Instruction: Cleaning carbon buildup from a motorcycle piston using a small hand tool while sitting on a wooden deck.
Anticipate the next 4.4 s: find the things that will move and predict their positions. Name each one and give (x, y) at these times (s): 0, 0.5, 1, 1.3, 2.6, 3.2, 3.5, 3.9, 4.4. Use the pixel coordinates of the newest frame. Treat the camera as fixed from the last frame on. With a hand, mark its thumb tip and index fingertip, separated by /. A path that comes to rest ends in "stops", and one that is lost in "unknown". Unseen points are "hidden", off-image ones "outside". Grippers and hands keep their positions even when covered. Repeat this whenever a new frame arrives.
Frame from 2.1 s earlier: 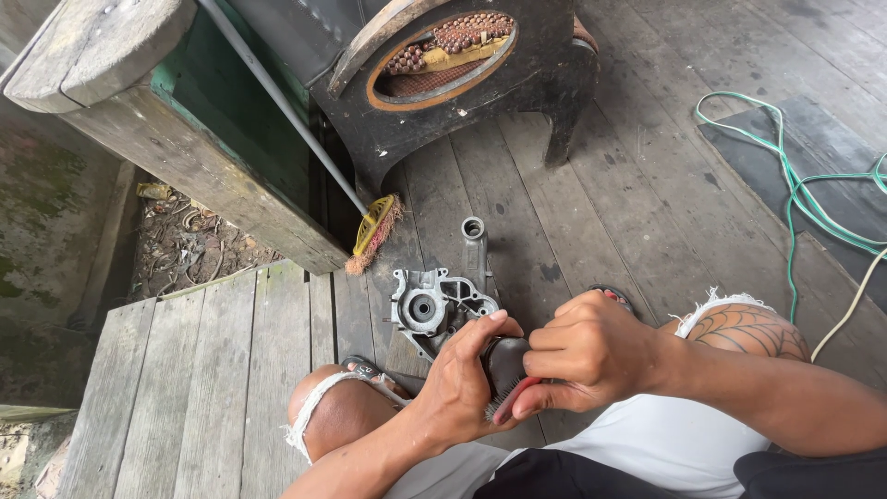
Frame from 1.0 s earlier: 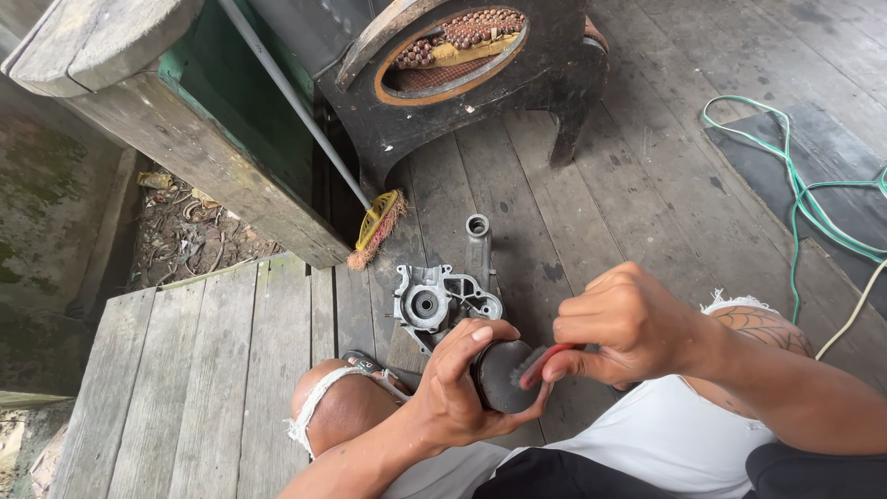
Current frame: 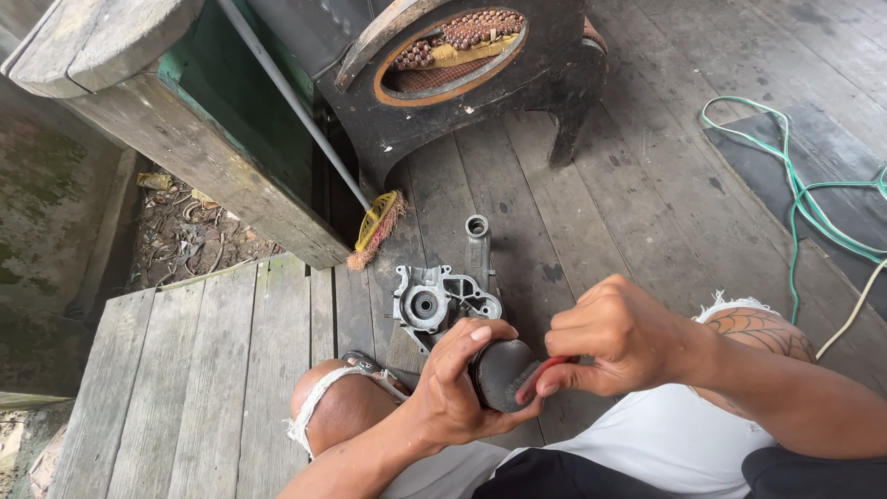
small red-handled wire brush: (539, 374) (535, 384) (544, 343) (539, 366) (538, 345) (539, 384) (538, 349) (528, 400) (533, 381)
right hand: (538, 388)/(582, 360) (536, 398)/(572, 369) (543, 364)/(584, 343) (540, 381)/(581, 353) (537, 355)/(595, 337) (538, 397)/(579, 370) (533, 376)/(586, 357) (529, 416)/(572, 381) (532, 391)/(580, 362)

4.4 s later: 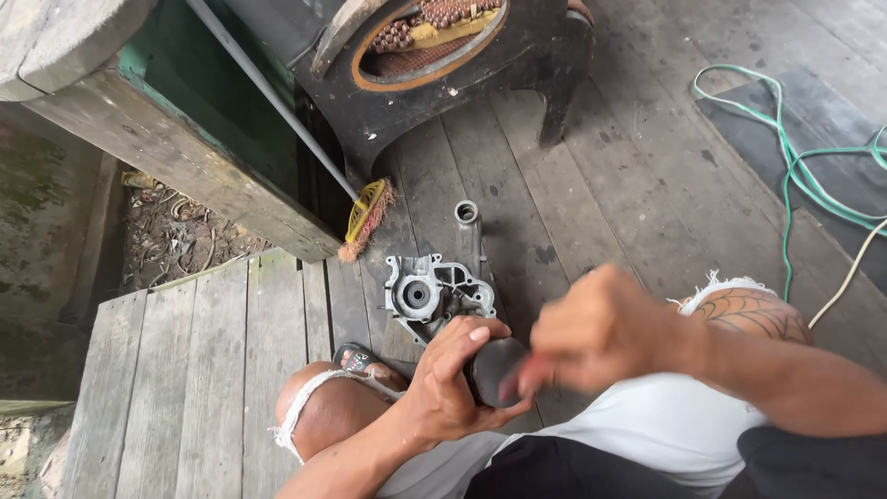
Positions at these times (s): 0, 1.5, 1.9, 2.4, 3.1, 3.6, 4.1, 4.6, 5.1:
small red-handled wire brush: (520, 374) (521, 361) (529, 338) (527, 337) (528, 346) (526, 333) (525, 353) (522, 363) (523, 364)
right hand: (518, 385)/(568, 353) (522, 371)/(572, 345) (524, 352)/(587, 325) (523, 348)/(583, 324) (526, 359)/(573, 334) (523, 346)/(577, 321) (522, 364)/(569, 338) (522, 374)/(567, 344) (523, 376)/(569, 346)

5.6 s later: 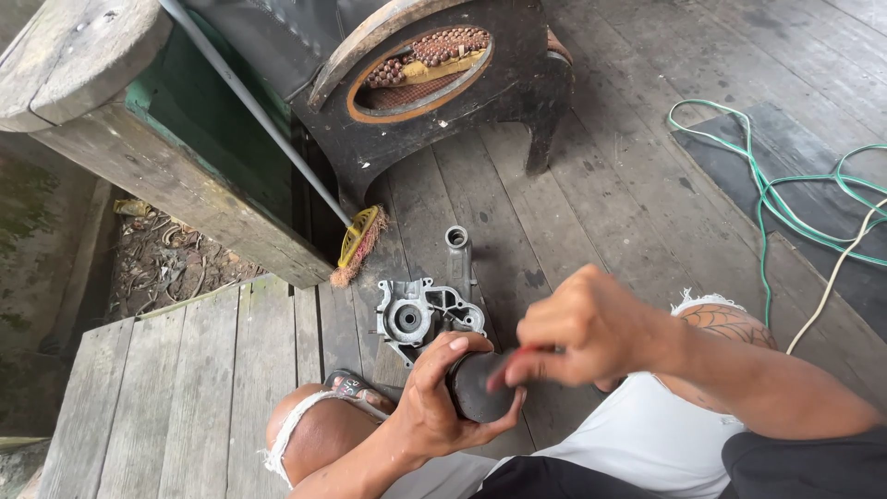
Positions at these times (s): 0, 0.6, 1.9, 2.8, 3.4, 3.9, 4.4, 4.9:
gray metal motorcycle piston: (481, 387) (481, 381) (488, 382) (485, 376) (495, 378) (500, 379) (500, 399) (504, 401)
small red-handled wire brush: (509, 365) (506, 406) (513, 420) (514, 377) (508, 404) (523, 347) (515, 390) (512, 422)
left hand: (523, 391)/(462, 341) (511, 424)/(462, 340) (533, 424)/(465, 323) (519, 385)/(459, 311) (531, 403)/(500, 338) (531, 385)/(493, 331) (509, 383)/(512, 355) (518, 399)/(511, 361)
right hand: (506, 376)/(556, 348) (504, 422)/(550, 380) (514, 436)/(551, 391) (510, 385)/(554, 355) (510, 416)/(550, 375) (510, 363)/(566, 329) (507, 406)/(549, 361) (512, 437)/(541, 390)

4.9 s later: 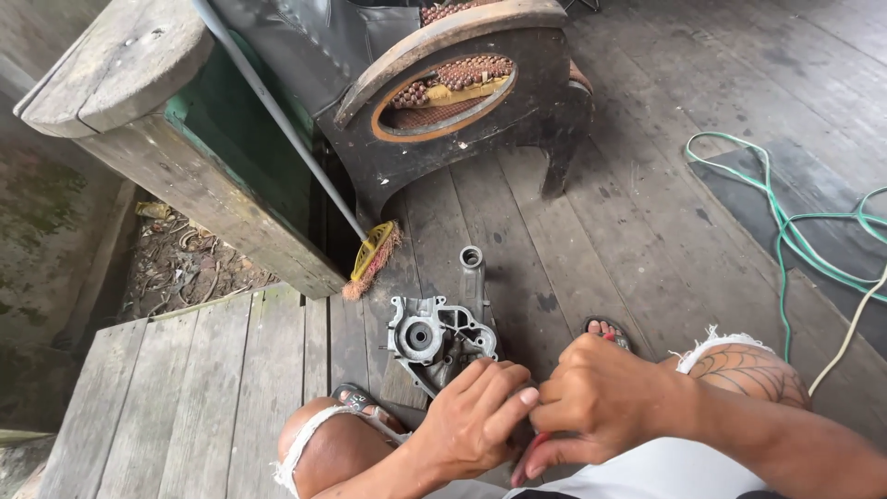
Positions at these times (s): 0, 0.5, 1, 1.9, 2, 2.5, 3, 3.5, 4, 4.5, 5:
gray metal motorcycle piston: (523, 432) (523, 441) (521, 433) (515, 423) (514, 425) (514, 422) (512, 420) (508, 416) (503, 416) (503, 443) (517, 449)
small red-handled wire brush: (529, 455) (535, 437) (534, 433) (536, 421) (534, 432) (537, 434) (543, 421) (545, 390) (541, 365) (550, 412) (562, 432)
left hand: (537, 432)/(532, 392) (533, 426)/(540, 401) (548, 434)/(529, 395) (544, 427)/(515, 389) (544, 448)/(517, 390) (539, 453)/(511, 393) (550, 437)/(500, 381) (544, 421)/(492, 379) (542, 449)/(499, 337) (518, 420)/(537, 355) (541, 476)/(546, 354)
right hand: (529, 470)/(559, 424) (534, 448)/(560, 415) (531, 451)/(572, 406) (533, 436)/(577, 396) (533, 450)/(568, 413) (534, 451)/(576, 410) (538, 438)/(581, 398) (541, 405)/(590, 374) (540, 378)/(590, 353) (551, 438)/(587, 385) (559, 471)/(581, 413)

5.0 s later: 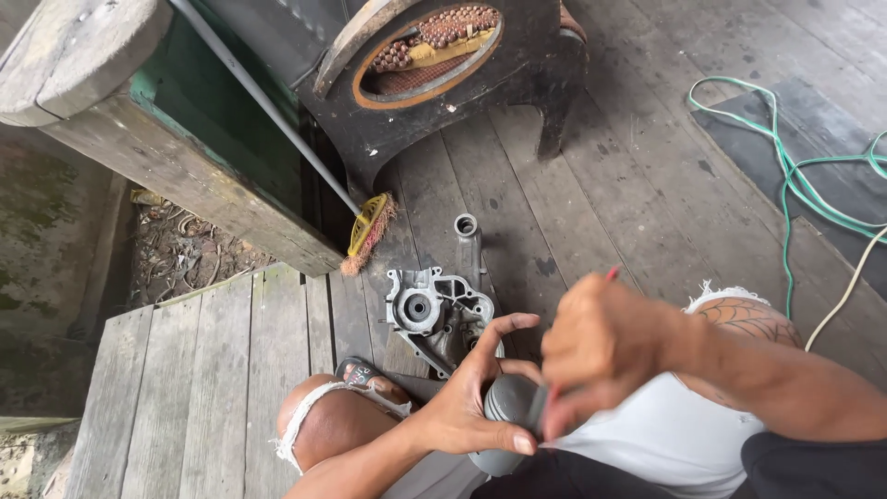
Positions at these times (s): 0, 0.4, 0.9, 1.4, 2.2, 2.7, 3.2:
gray metal motorcycle piston: (507, 419) (508, 415) (511, 423) (512, 419) (513, 417) (511, 414) (511, 375)
small red-handled wire brush: (553, 399) (554, 422) (560, 418) (563, 414) (564, 399) (560, 406) (532, 427)
left hand: (531, 445)/(537, 322) (524, 431)/(536, 317) (535, 461)/(545, 330) (534, 450)/(542, 322) (537, 452)/(542, 318) (533, 454)/(537, 319) (550, 410)/(502, 302)
right hand: (550, 438)/(572, 379) (553, 468)/(584, 390) (556, 469)/(590, 387) (560, 468)/(591, 385) (559, 444)/(603, 363) (556, 453)/(588, 377) (526, 465)/(567, 394)

